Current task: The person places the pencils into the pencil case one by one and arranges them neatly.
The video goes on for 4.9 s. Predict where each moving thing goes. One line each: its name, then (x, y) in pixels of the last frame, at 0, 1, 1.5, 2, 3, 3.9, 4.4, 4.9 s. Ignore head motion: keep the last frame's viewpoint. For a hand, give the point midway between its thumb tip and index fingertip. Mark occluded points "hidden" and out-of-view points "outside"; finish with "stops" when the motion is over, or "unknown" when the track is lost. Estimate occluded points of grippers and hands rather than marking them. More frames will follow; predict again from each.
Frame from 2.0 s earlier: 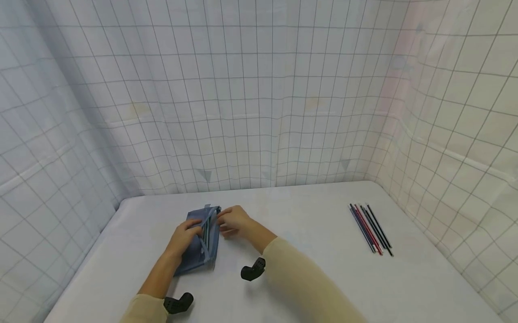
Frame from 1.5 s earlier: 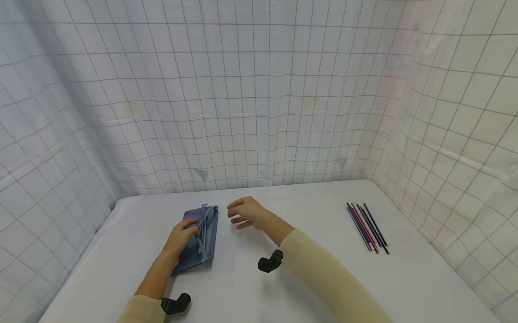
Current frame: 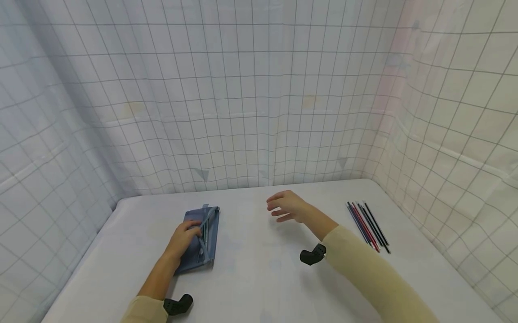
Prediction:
dark blue pencil: (360, 228) (360, 228) (360, 228) (360, 228) (357, 228) (349, 218) (328, 217) (316, 217)
right hand: (260, 203) (313, 203) (335, 205) (346, 210) (342, 217) (336, 209) (314, 206) (301, 206)

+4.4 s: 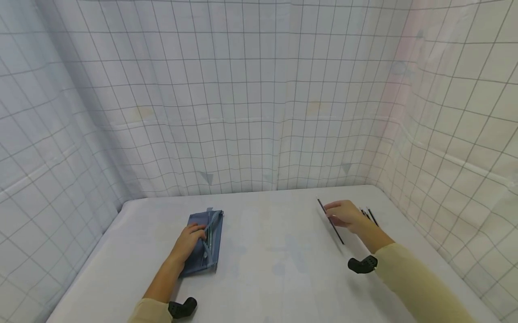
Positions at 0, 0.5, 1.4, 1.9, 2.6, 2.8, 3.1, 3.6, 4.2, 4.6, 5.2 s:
dark blue pencil: (331, 222) (319, 221) (288, 224) (269, 228) (247, 235) (241, 235) (233, 236) (220, 240) (211, 235) hidden hidden
right hand: (317, 211) (305, 210) (273, 213) (255, 218) (234, 224) (229, 226) (221, 226) (210, 225) (203, 223) (199, 228) (217, 219)

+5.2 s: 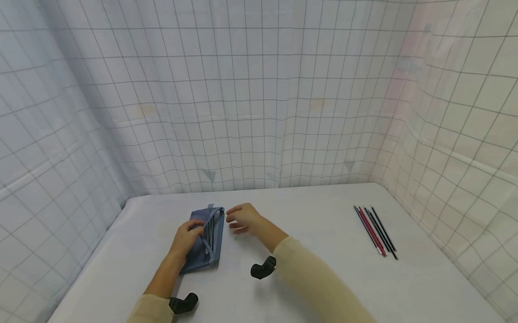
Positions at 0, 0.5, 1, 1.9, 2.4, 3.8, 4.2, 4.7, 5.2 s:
right hand: (219, 216) (228, 212) (245, 207) (286, 204) (308, 205) (354, 214) (352, 220) (350, 219) (350, 215)

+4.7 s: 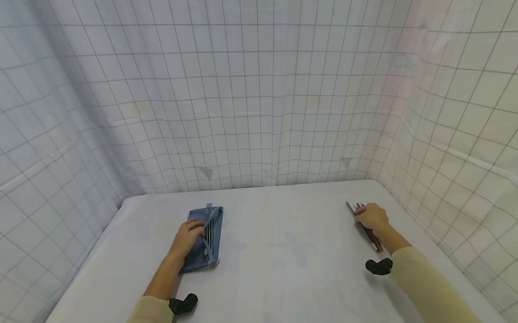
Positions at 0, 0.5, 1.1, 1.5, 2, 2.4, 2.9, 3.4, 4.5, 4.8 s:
dark pencil with white eraser: (361, 225) (358, 220) (342, 213) (331, 212) (319, 209) (301, 211) (276, 216) (252, 225) (223, 233) (217, 233)
right hand: (348, 216) (347, 212) (330, 206) (319, 204) (306, 200) (287, 203) (263, 207) (239, 216) (212, 220) (208, 221)

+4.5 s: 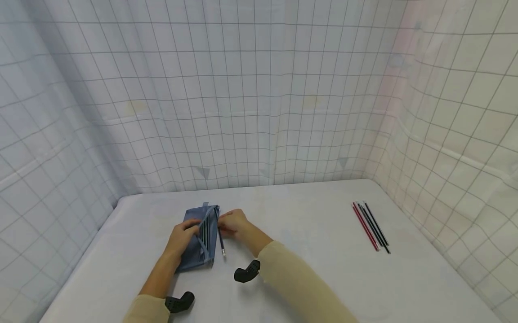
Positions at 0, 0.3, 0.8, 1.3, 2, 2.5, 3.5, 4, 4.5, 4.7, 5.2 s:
dark pencil with white eraser: (220, 233) (214, 233) (209, 234) (205, 234) (210, 237) (213, 237) hidden hidden hidden hidden hidden
right hand: (209, 220) (205, 221) (202, 222) (198, 224) (204, 222) (206, 228) (196, 232) (194, 231) (207, 221) (215, 215) (231, 208)

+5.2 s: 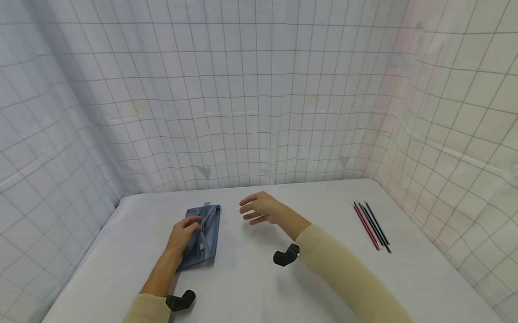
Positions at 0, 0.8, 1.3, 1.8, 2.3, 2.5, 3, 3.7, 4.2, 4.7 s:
red pencil: (366, 228) (366, 228) (366, 228) (366, 228) (366, 228) (366, 228) (366, 228) (365, 227) (364, 224) (355, 220)
right hand: (232, 208) (268, 202) (293, 202) (318, 200) (340, 203) (346, 206) (353, 212) (351, 218) (350, 213) (342, 209)

